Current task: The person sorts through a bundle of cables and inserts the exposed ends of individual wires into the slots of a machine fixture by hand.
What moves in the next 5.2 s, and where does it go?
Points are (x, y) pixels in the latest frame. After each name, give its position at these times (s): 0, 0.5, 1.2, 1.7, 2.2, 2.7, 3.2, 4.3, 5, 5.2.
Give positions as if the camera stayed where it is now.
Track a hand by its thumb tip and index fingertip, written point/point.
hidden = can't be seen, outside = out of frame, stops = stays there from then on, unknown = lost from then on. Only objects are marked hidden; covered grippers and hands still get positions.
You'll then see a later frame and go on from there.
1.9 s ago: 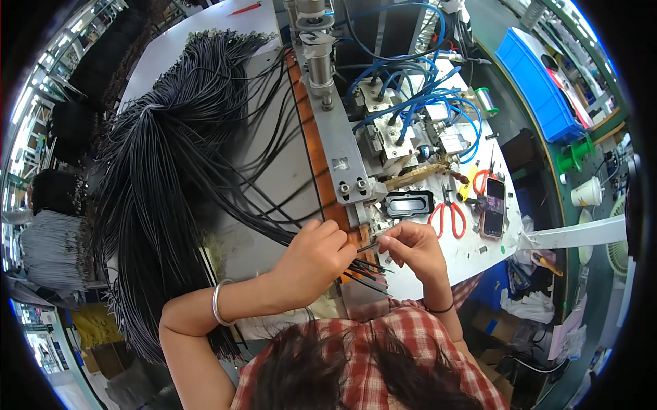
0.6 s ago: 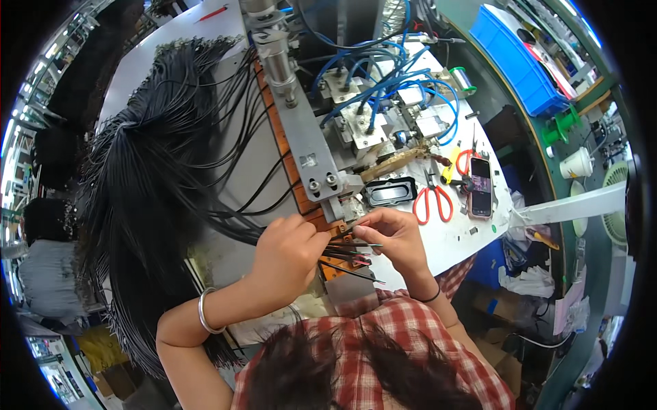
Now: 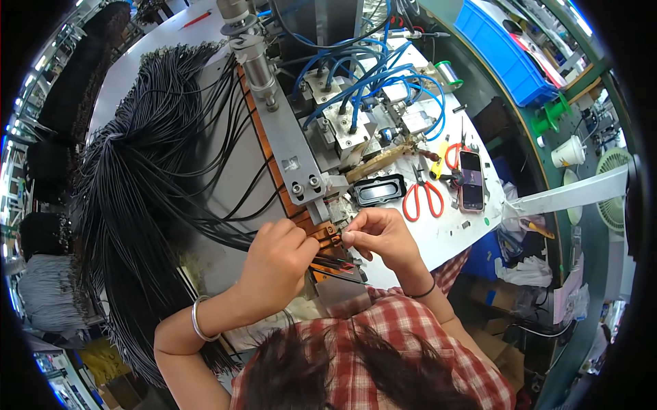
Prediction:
bunch of black cables: (234, 238) (233, 243) (231, 241) (234, 245) (230, 245) (240, 241) (239, 246) (233, 243) (238, 246) (240, 250)

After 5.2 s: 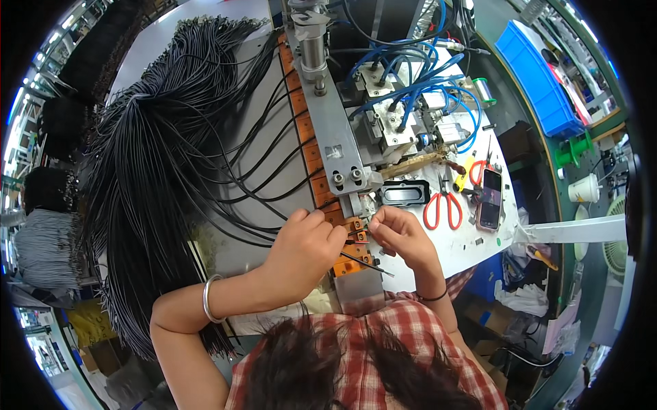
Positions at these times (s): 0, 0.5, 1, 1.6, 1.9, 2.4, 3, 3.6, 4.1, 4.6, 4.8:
bunch of black cables: (259, 232) (255, 227) (256, 226) (260, 227) (260, 227) (258, 224) (263, 214) (265, 225) (257, 228) stops
left hand: (320, 253)/(331, 246) (327, 249)/(335, 239) (324, 249)/(332, 244) (321, 254)/(331, 246) (321, 254)/(332, 247) (329, 250)/(333, 244) (329, 255)/(335, 250) (327, 250)/(332, 248) (327, 250)/(334, 241) (336, 249)/(334, 242) (335, 249)/(334, 244)
right hand: (370, 223)/(375, 232) (369, 228)/(370, 225) (373, 233)/(374, 234) (371, 223)/(374, 230) (372, 222)/(373, 225) (370, 230)/(369, 226) (372, 230)/(374, 230) (372, 223)/(376, 232) (369, 223)/(371, 224) (373, 228)/(372, 228) (371, 242)/(370, 242)

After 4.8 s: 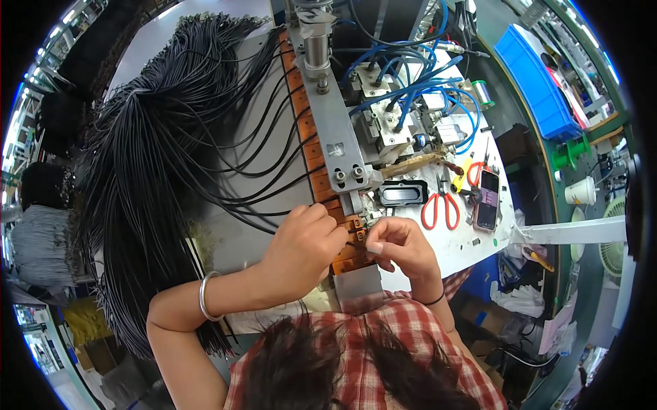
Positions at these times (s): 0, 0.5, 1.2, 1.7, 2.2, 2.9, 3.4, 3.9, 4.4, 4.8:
bunch of black cables: hidden hidden (157, 174) (201, 239) (257, 194) (251, 210) stops
left hand: (335, 247)/(334, 243) (328, 248)/(337, 242) (164, 195)/(168, 180) (228, 273)/(224, 272) (331, 230)/(348, 209) (326, 246)/(330, 235) (325, 249)/(330, 244) (327, 251)/(328, 247) (328, 248)/(327, 245) (325, 251)/(335, 234)
right hand: (371, 241)/(370, 241) (370, 223)/(372, 229) (394, 218)/(391, 220) (400, 265)/(394, 266) (458, 221)/(452, 220) (373, 222)/(371, 217) (374, 226)/(374, 228) (368, 225)/(372, 232) (369, 226)/(372, 228) (371, 228)/(371, 225)

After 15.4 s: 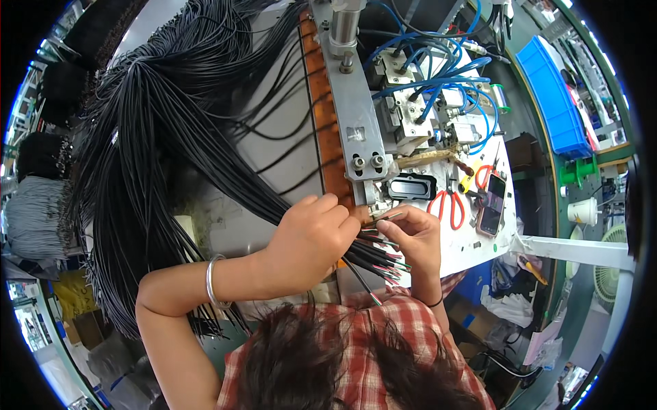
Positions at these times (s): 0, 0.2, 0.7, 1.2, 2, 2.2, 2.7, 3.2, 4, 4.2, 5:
left hand: (326, 248)/(345, 230) (327, 244)/(338, 230) (330, 244)/(335, 236) (332, 242)/(345, 235) (319, 242)/(329, 234) (320, 245)/(328, 237) (319, 243)/(334, 235) stops

